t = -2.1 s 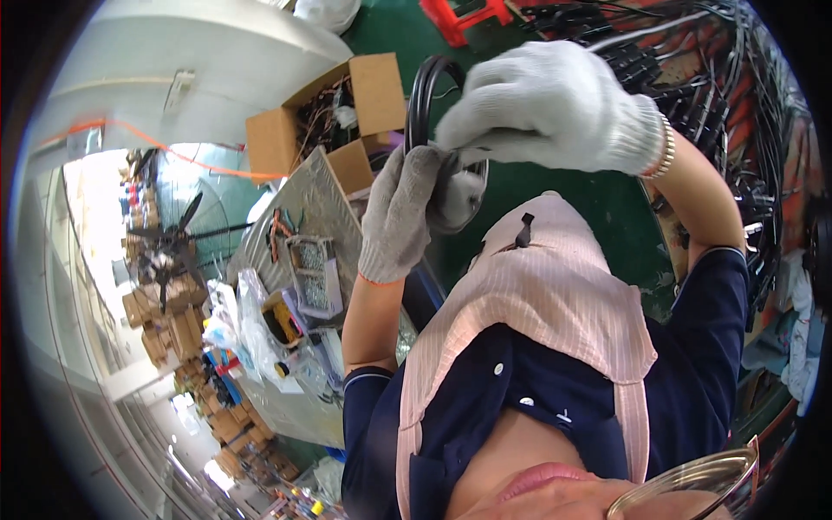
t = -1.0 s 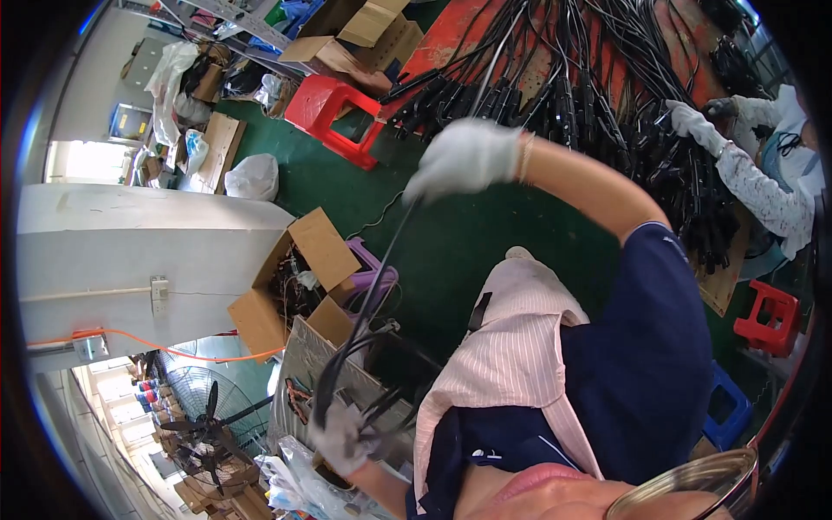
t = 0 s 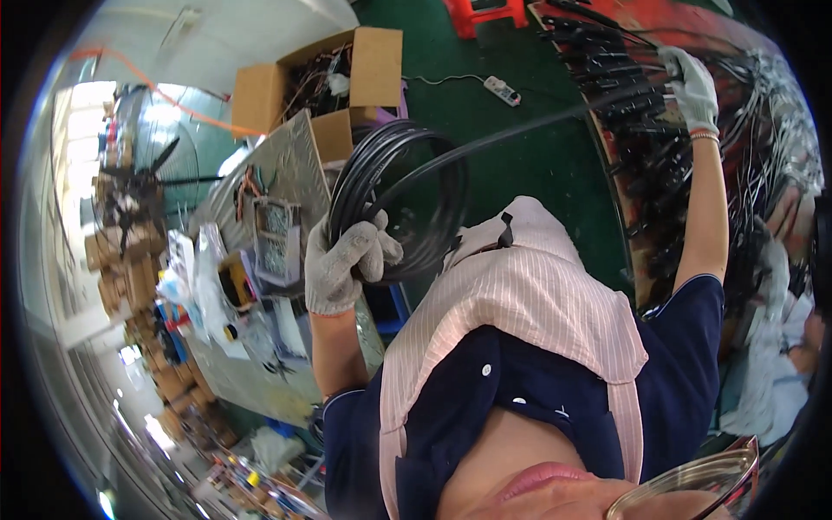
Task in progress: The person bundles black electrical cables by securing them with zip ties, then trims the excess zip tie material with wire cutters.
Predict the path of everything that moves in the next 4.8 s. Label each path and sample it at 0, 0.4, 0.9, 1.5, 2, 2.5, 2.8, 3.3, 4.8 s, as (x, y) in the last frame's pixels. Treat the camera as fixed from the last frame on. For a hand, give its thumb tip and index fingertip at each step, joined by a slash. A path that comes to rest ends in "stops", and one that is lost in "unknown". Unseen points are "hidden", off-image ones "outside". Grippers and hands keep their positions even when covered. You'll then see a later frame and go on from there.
black cable with electrode holder: (397, 199) (401, 212) (365, 282) (339, 353) (343, 395) (364, 387) (370, 389) (383, 427) (414, 454)
white zip tie: hidden hidden hidden hidden hidden hidden hidden (396, 405) (413, 457)
left hand: (365, 221)/(382, 210) (411, 229)/(414, 217) (384, 290)/(391, 283) (380, 352)/(374, 352) (358, 389)/(352, 390) (371, 394)/(379, 397) (376, 393)/(385, 397) (384, 424)/(406, 441) (416, 436)/(422, 459)
right hand: (667, 70)/(661, 49) (505, 226)/(483, 224) (385, 250)/(359, 254) (348, 339)/(328, 346) (328, 384)/(323, 391) (302, 310)/(300, 307) (295, 313)/(292, 312) (381, 400)/(387, 397) (402, 455)/(401, 454)

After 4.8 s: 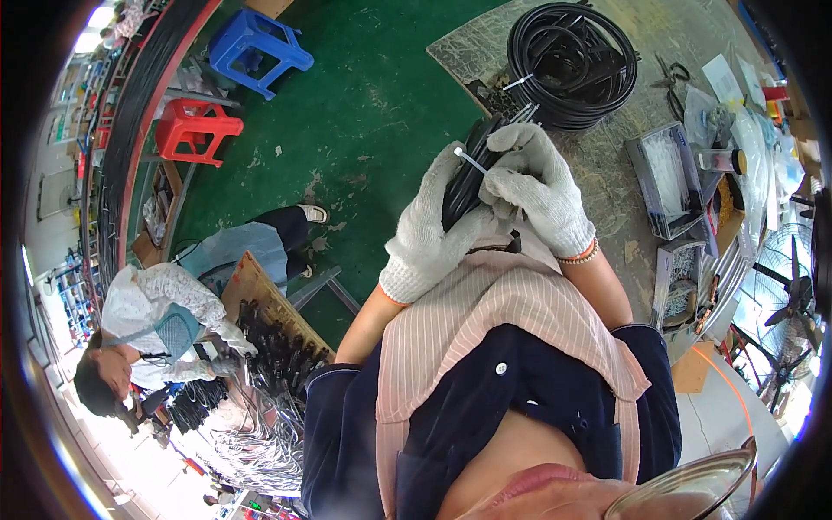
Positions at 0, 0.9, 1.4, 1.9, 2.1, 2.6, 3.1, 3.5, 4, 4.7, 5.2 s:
black cable with electrode holder: (473, 166) (444, 206) (359, 177) (360, 233) (364, 230) (542, 77) (607, 38) (599, 56) hidden hidden hidden
white zip tie: (472, 161) (400, 153) (372, 151) (385, 171) (421, 187) (521, 235) (535, 88) hidden hidden hidden hidden
black cable with electrode holder: hidden hidden hidden hidden hidden hidden hidden hidden (450, 501) (434, 480) (467, 504)
left hand: (487, 216)/(453, 148) (463, 210)/(431, 168) (383, 184)/(355, 162) (402, 213)/(368, 182) (396, 205)/(370, 166) (521, 167)/(529, 163) (537, 61)/(561, 39) (567, 41)/(594, 18) (640, 194)/(662, 186) (567, 423)/(582, 419) (535, 448)/(548, 457)
right hand: (494, 175)/(495, 146) (457, 186)/(454, 175) (398, 182)/(390, 147) (385, 198)/(379, 190) (403, 208)/(395, 203) (596, 117)/(593, 96) (587, 97)/(631, 97) (592, 79)/(626, 70) (483, 383)/(490, 395) (444, 461)/(437, 460) (472, 474)/(481, 474)

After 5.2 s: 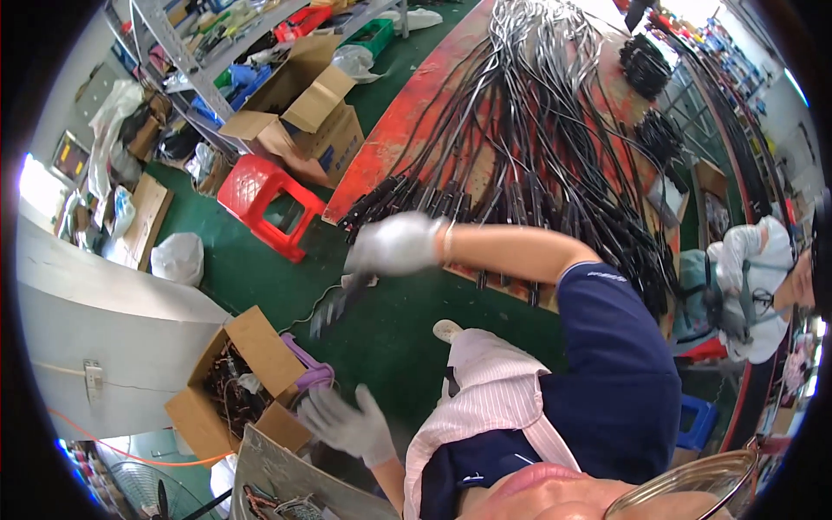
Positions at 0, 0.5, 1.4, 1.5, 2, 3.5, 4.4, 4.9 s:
black cable with electrode holder: (370, 266) (370, 416) outside outside outside outside (412, 513) (445, 501)
left hand: (348, 393)/(321, 393) (364, 494)/(357, 490) outside (322, 481)/(321, 462) outside outside (348, 514)/(376, 497) outside/(420, 496)
right hand: (371, 268)/(356, 268) (360, 497)/(347, 486) (460, 344)/(445, 343) (403, 447)/(382, 448) (327, 360)/(296, 384) (451, 374)/(444, 372) (440, 477)/(424, 484) (389, 469)/(365, 464)

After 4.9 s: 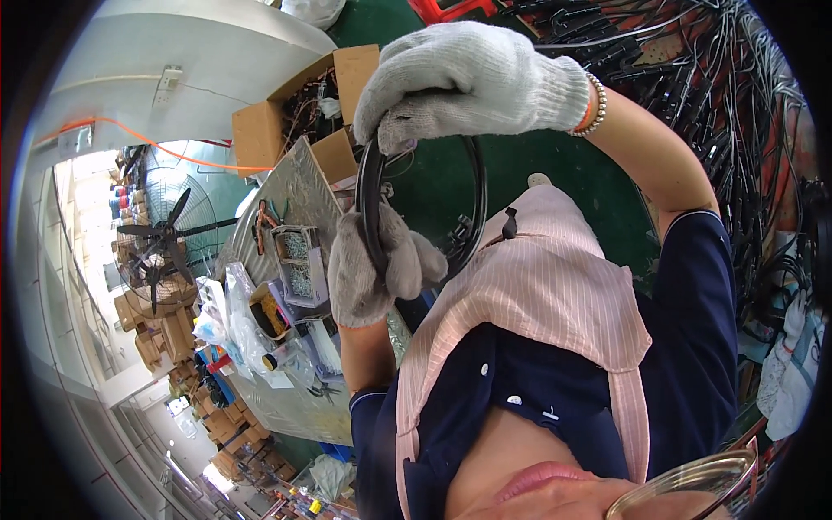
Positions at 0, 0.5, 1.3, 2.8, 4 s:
black cable with electrode holder: (422, 208) (331, 287) (403, 196) (370, 198) (386, 344)
left hand: (332, 245)/(403, 229) (276, 361)/(284, 328) (342, 225)/(389, 236) (399, 201)/(396, 201) (416, 345)/(411, 343)
right hand: (395, 135)/(376, 124) (645, 14)/outside (382, 208)/(359, 175) (547, 141)/(541, 144) (400, 328)/(384, 330)

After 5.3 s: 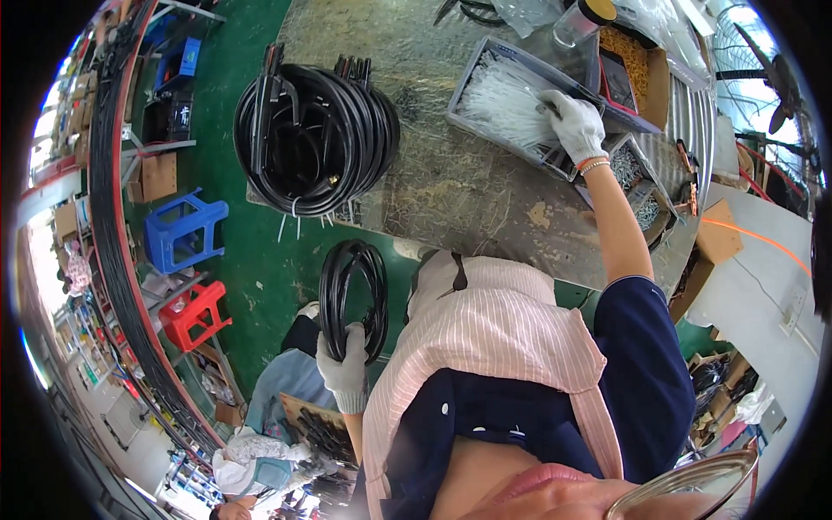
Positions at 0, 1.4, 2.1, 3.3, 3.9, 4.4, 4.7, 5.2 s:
black cable with electrode holder: (354, 299) (308, 326) (315, 329) (330, 331) (336, 344) (313, 316) (255, 294) (293, 151)
white zip tie: hidden (341, 323) (304, 370) (308, 376) (292, 353) (281, 336) (232, 451) (289, 219)
left hand: (355, 327)/(352, 327) (301, 373)/(278, 345) (331, 373)/(300, 340) (354, 352)/(311, 325) (353, 345)/(306, 331) (299, 327)/(261, 320) (246, 402)/(209, 371) (292, 218)/(307, 212)
right hand: (544, 109)/(547, 101) (383, 307)/(375, 298) (343, 355)/(336, 347) (336, 356)/(319, 332) (323, 351)/(315, 346) (345, 312)/(341, 312) (358, 328)/(338, 324) (317, 108)/(346, 28)

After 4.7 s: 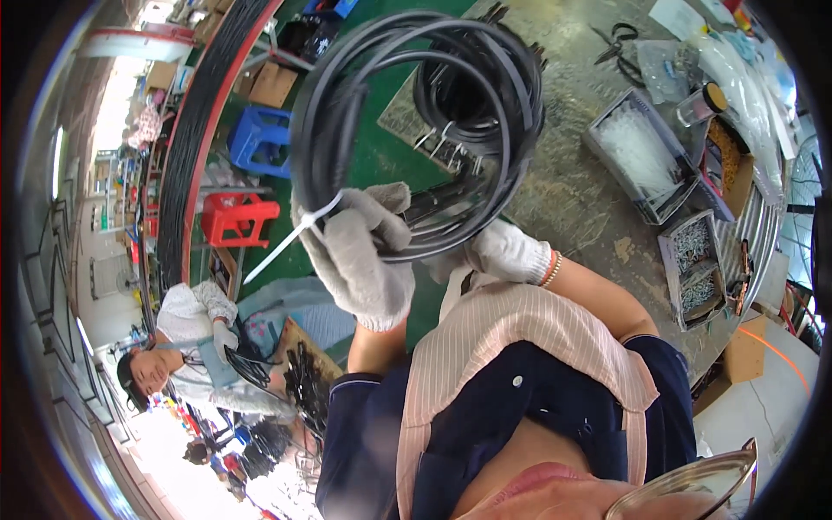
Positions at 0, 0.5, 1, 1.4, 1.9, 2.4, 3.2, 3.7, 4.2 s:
black cable with electrode holder: (416, 136) (466, 86) (482, 91) (487, 87) (519, 120) hidden hidden hidden hidden
white zip tie: (295, 234) (443, 127) (447, 118) (447, 118) hidden hidden hidden hidden hidden
black cable with electrode holder: hidden hidden hidden hidden hidden (485, 492) (514, 495) (553, 486) (629, 470)
left hand: (345, 208)/(322, 165) (441, 132)/(448, 140) (482, 67)/(491, 27) (493, 59)/(509, 27) (566, 78)/(558, 30) (644, 366)/(675, 357) (570, 470)/(574, 476) (587, 441)/(588, 428) (699, 441)/(674, 438)
right hand: (457, 243)/(432, 237) (509, 62)/(548, 24) (512, 65)/(548, 26) (510, 50)/(547, 24) (551, 323)/(576, 326) (479, 492)/(482, 499) (542, 488)/(545, 484) (593, 478)/(588, 479) (530, 514)/(541, 516)

